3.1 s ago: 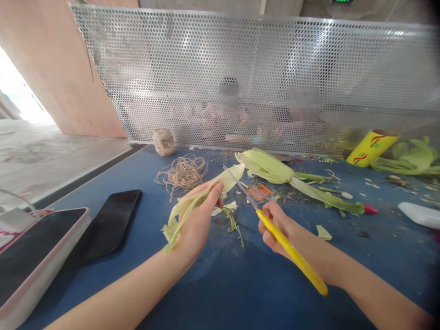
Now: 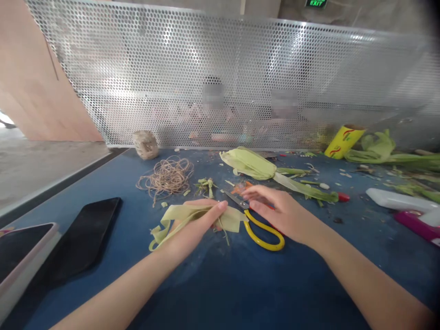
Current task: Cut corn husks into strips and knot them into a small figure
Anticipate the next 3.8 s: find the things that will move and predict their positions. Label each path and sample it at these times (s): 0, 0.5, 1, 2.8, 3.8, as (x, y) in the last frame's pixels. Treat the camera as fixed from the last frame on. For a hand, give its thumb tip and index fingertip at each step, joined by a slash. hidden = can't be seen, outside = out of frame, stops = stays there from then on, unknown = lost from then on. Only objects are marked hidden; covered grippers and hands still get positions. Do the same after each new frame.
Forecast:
pale green corn husk strip: (192, 214) (199, 219) (207, 219) (210, 209) (265, 188)
small corn husk tip offcut: hidden (253, 221) (267, 225) hidden hidden
left hand: (226, 203)/(226, 221) (234, 212)/(234, 217) (238, 214)/(240, 231) (236, 218)/(236, 218) unknown
right hand: (247, 204)/(243, 203) (253, 215)/(253, 220) (266, 222)/(268, 224) (279, 151)/(272, 151) (271, 183)/(268, 179)

